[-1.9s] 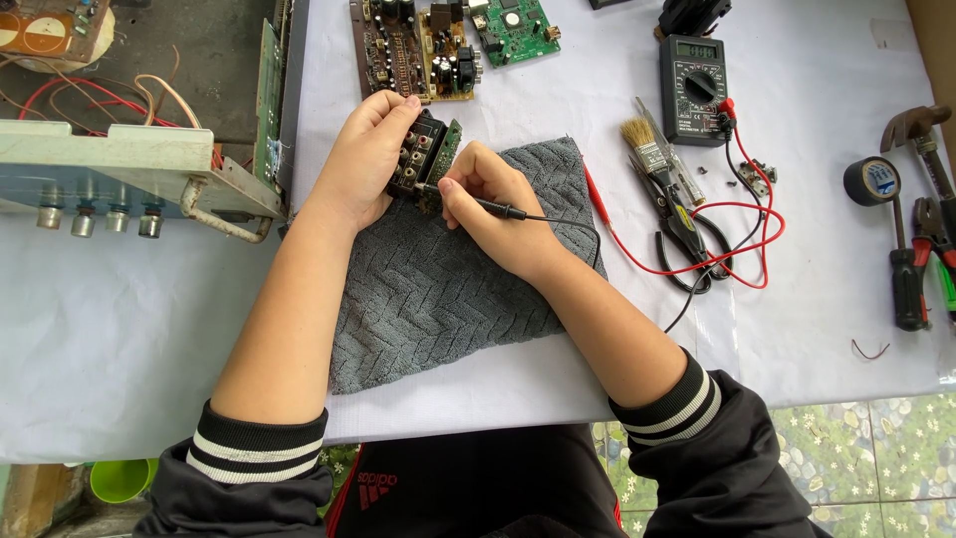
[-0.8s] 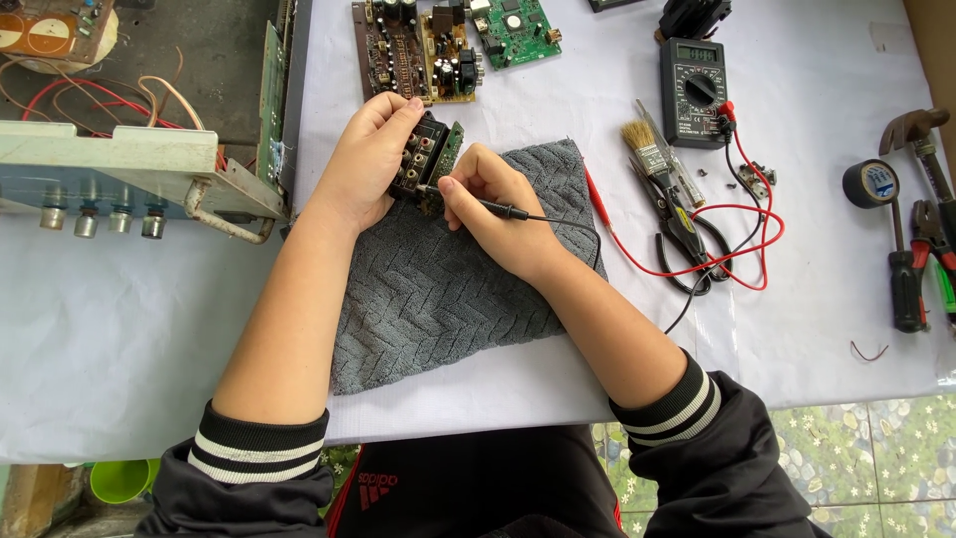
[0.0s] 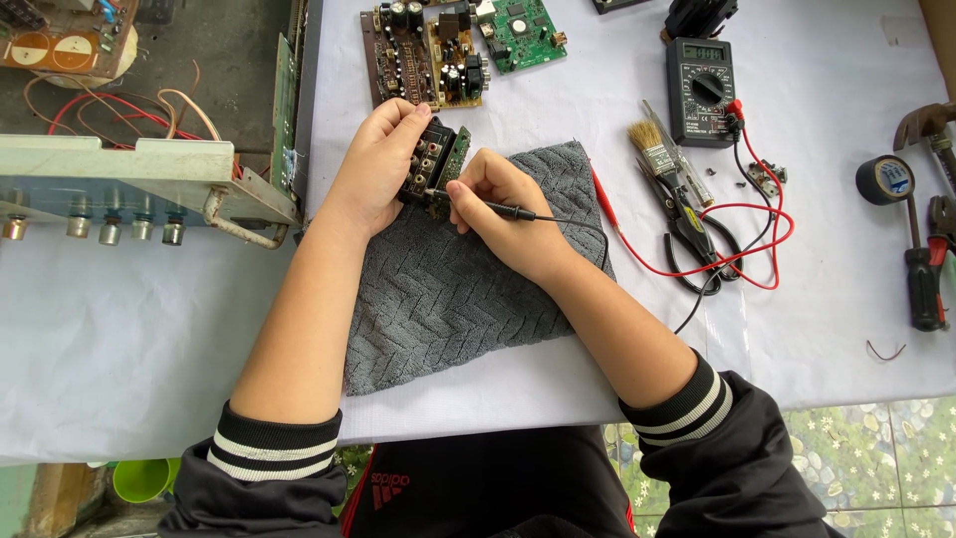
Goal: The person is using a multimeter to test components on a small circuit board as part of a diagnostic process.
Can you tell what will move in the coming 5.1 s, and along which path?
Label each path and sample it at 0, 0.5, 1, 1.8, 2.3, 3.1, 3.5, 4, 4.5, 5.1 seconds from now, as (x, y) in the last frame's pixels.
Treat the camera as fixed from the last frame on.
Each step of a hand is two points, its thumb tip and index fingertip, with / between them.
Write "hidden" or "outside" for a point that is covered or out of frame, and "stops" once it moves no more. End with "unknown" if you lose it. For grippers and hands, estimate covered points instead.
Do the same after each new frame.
small green circuit board with black jack block: (436, 163) (434, 166) (434, 168) (438, 171) (437, 158) (433, 159) (407, 142) (421, 152) (430, 149) (434, 150)
black multimeter probe: (493, 208) (498, 206) (505, 198) (498, 206) (507, 199) (509, 195) (522, 195) (502, 205) stops
left hand: (424, 107)/(424, 132) (424, 107)/(424, 131) (424, 109)/(426, 131) (432, 124)/(432, 129) (463, 139)/(435, 136) (458, 133)/(416, 135) (357, 82)/(391, 90) (394, 89)/(419, 95) (414, 92)/(413, 122) (417, 92)/(418, 127)
right hand: (451, 188)/(457, 204) (459, 182)/(462, 199) (464, 174)/(464, 190) (457, 176)/(463, 201) (473, 166)/(476, 194) (473, 160)/(477, 190) (500, 155)/(511, 184) (478, 169)/(492, 189) (458, 173)/(469, 190) (469, 172)/(477, 189)

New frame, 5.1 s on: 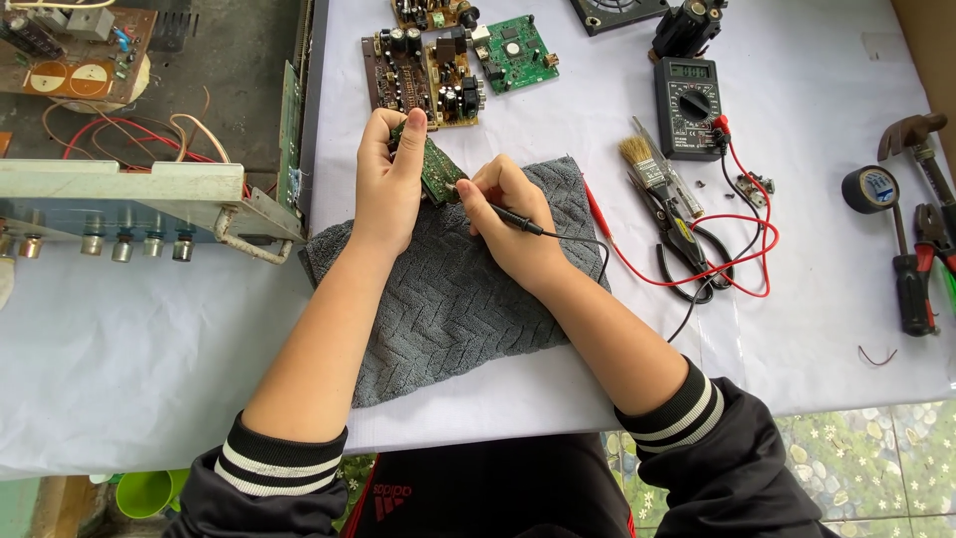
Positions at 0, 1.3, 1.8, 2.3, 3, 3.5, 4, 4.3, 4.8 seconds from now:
small green circuit board with black jack block: (433, 164) (438, 176) (458, 187) (473, 194) (469, 158) (460, 158) (461, 160) (488, 147) (460, 152)
black multimeter probe: (500, 212) (508, 217) (509, 212) (539, 220) (532, 174) (529, 203) (530, 205) (557, 198) (537, 191)
left hand: (416, 111)/(418, 144) (409, 125)/(425, 125) unknown
right hand: (467, 186)/(475, 201) (455, 181)/(474, 199) (469, 190)/(479, 240) (508, 190)/(516, 203) (515, 163)/(521, 183) (480, 185)/(491, 201) (481, 175)/(486, 192) (492, 179)/(496, 196) (493, 178)/(496, 190)

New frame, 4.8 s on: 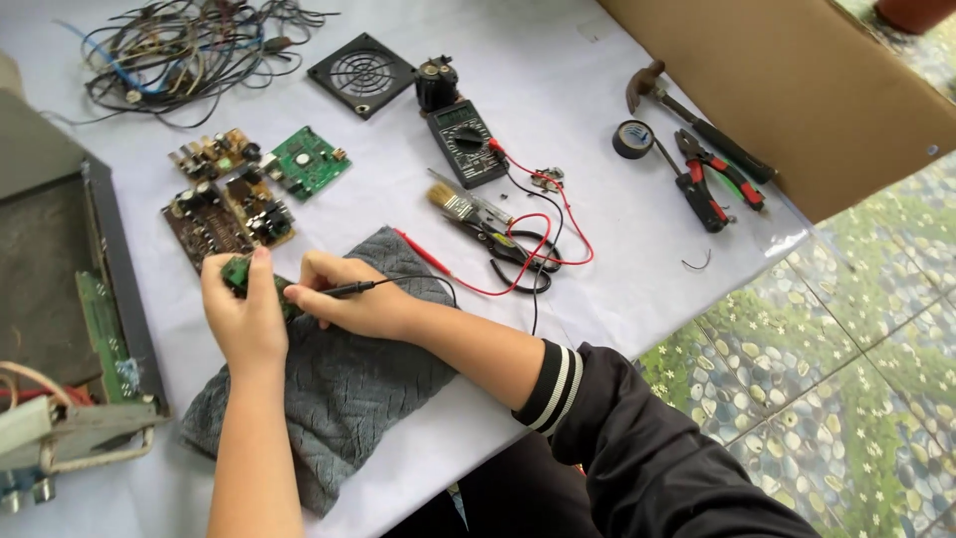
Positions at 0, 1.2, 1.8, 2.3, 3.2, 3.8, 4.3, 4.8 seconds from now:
small green circuit board with black jack block: (263, 285) (236, 310) (246, 309) (253, 295) (229, 305) stops
black multimeter probe: (338, 290) (333, 293) (324, 294) (324, 302) (306, 326) (309, 333) stops
left hand: (257, 258)/(249, 277) (239, 272)/(215, 293) (237, 287)/(220, 269) (250, 271)/(252, 264) (196, 283)/(213, 275) (187, 284)/(213, 276) (151, 292)/(217, 273) (150, 299)/(220, 274)
right hand: (288, 302)/(300, 307) (296, 304)/(309, 299) (288, 298)/(292, 302) (283, 314)/(298, 318) (262, 330)/(290, 334) (263, 334)/(294, 337) (259, 332)/(284, 339) (265, 329)/(291, 335)

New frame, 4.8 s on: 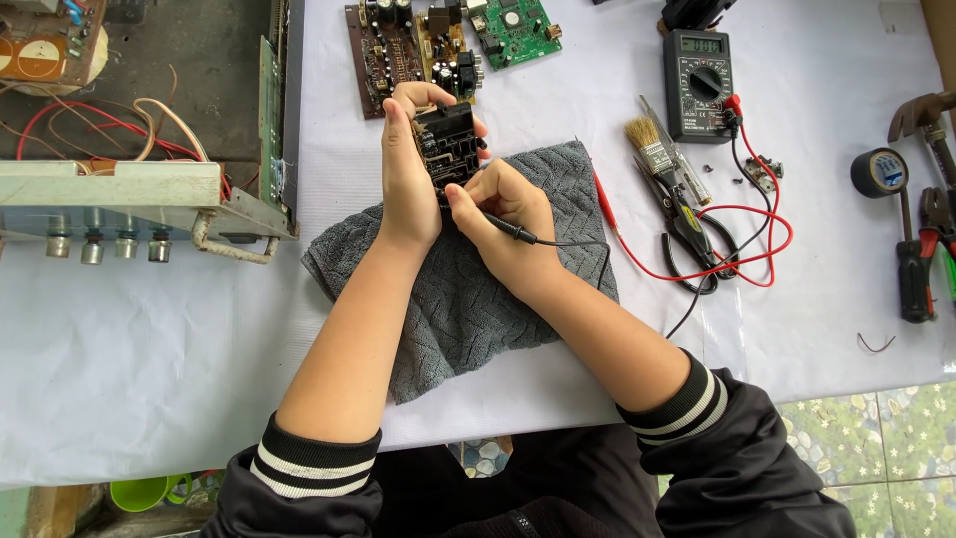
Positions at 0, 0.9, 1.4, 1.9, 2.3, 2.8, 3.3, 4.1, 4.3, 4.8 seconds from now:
small green circuit board with black jack block: (448, 149) (452, 151) (469, 166) (471, 164) (473, 164) (476, 165) (478, 167) (453, 155) stops
black multimeter probe: (496, 221) (501, 203) (505, 211) (506, 212) (507, 208) (510, 208) (515, 208) (543, 165) (548, 162) (542, 154)
left hand: (391, 104)/(450, 111) (397, 89)/(464, 111) (433, 102)/(491, 128) (442, 107)/(495, 130) (445, 104)/(497, 128) (454, 108)/(496, 129) (463, 110)/(494, 130) (432, 91)/(458, 112) stops
right hand: (454, 193)/(477, 213) (490, 177)/(477, 194) (486, 180)/(494, 207) (486, 177)/(494, 209) (489, 174)/(491, 206) (487, 173)/(492, 206) (495, 173)/(495, 201) (549, 136)/(534, 158) (552, 129)/(539, 153) (543, 130)/(533, 144)

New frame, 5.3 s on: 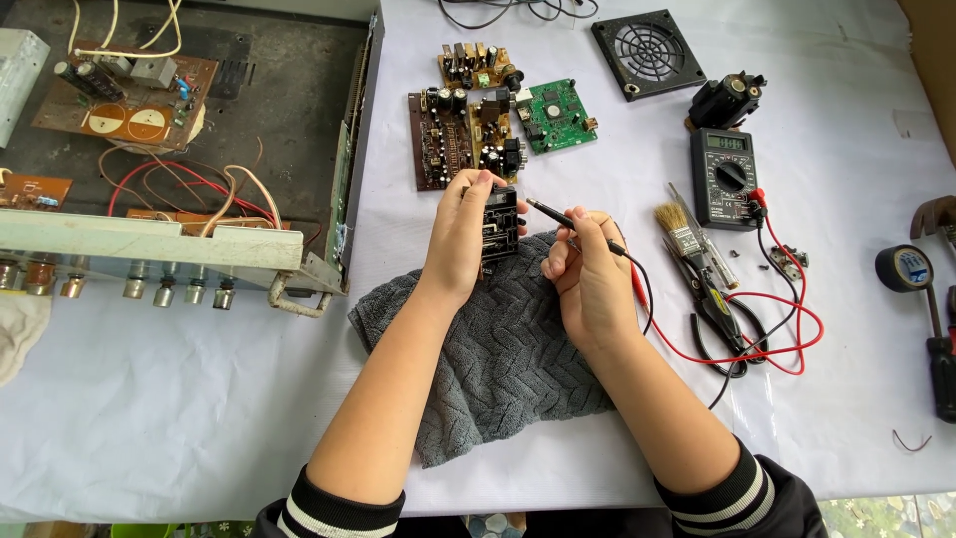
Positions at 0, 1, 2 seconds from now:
black multimeter probe: (578, 227) (571, 212) (559, 216)
left hand: (486, 170)/(504, 187) (485, 170)/(501, 188) (455, 164)/(485, 182)
right hand: (579, 209)/(570, 218) (580, 200)/(545, 191) (538, 227)/(514, 194)

